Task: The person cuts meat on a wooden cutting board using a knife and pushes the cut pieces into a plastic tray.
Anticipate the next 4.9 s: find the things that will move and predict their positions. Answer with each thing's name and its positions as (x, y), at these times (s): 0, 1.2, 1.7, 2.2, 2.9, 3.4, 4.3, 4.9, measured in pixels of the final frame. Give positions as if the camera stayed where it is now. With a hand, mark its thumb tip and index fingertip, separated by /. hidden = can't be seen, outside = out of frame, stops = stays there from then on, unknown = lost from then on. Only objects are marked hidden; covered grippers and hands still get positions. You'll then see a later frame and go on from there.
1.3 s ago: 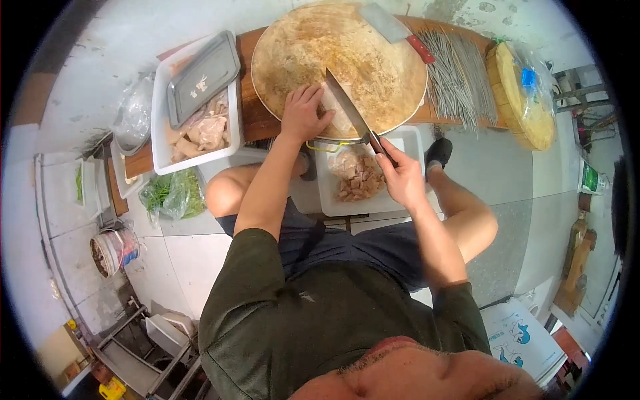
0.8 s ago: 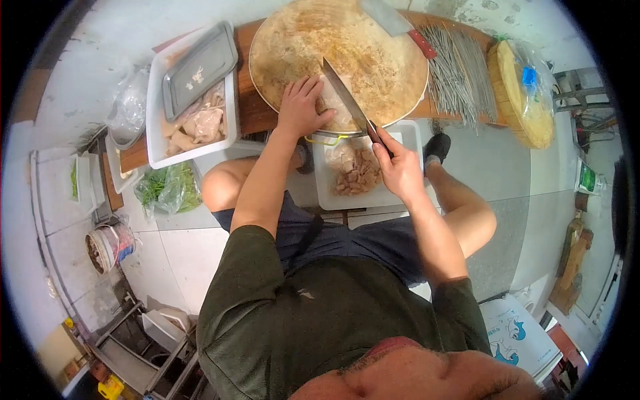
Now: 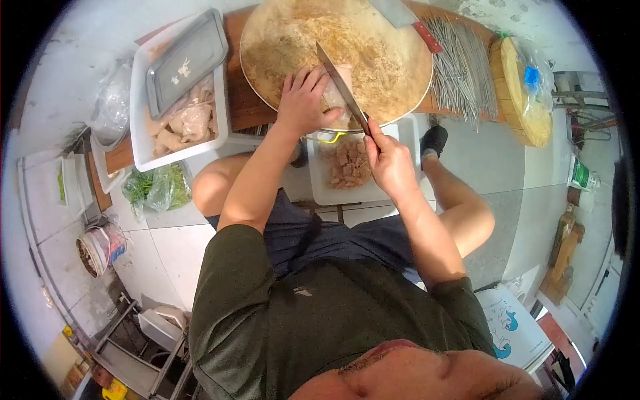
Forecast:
cleaver with dark handle: (348, 95) (366, 107) (371, 107) (360, 93) (353, 125) (344, 110) (335, 134) (331, 134)
pale slice of meat: (335, 93) (344, 99) (349, 100) (349, 99) (335, 108) (326, 111) (315, 117) (317, 117)
left hand: (338, 110)/(327, 75) (331, 88)/(321, 76) (329, 84)/(323, 80) (328, 84)/(321, 80) (311, 112)/(306, 107) (308, 113)/(300, 105) (296, 122)/(293, 113) (302, 120)/(299, 110)
right hand: (368, 139)/(370, 121) (387, 150)/(389, 129) (395, 149)/(397, 129) (385, 134)/(386, 116) (381, 175)/(381, 154) (366, 150)/(366, 129) (362, 182)/(363, 160) (360, 184)/(360, 163)

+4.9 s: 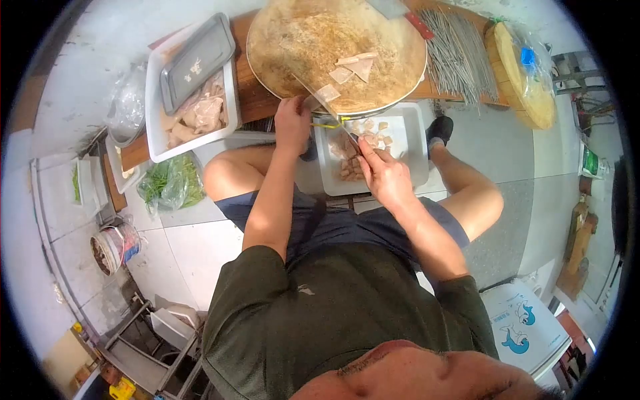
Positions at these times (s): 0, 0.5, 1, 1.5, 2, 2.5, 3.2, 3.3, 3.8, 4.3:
cleaver with dark handle: (331, 113) (336, 112) (320, 99) (334, 111) (319, 111) (384, 122) (398, 160) (404, 162) (418, 79) (393, 49)
pale slice of meat: (317, 99) (318, 98) (309, 91) (312, 95) (306, 92) (339, 75) (369, 136) (372, 146) (383, 152) (383, 152)
left hand: (305, 106)/(303, 97) (307, 104)/(304, 99) (305, 104)/(302, 100) (304, 103)/(299, 99) (306, 104)/(303, 101) (329, 77)/(328, 72) (373, 136)/(371, 123) (373, 140)/(373, 126) (332, 128)/(331, 120) (354, 147)/(356, 136)
right hand: (362, 159)/(360, 138) (364, 158)/(363, 136) (348, 139)/(346, 119) (363, 152)/(360, 131) (351, 150)/(346, 130) (410, 165)/(406, 152) (422, 206)/(425, 191) (427, 211)/(430, 194) (445, 107)/(433, 107) (424, 69)/(425, 75)

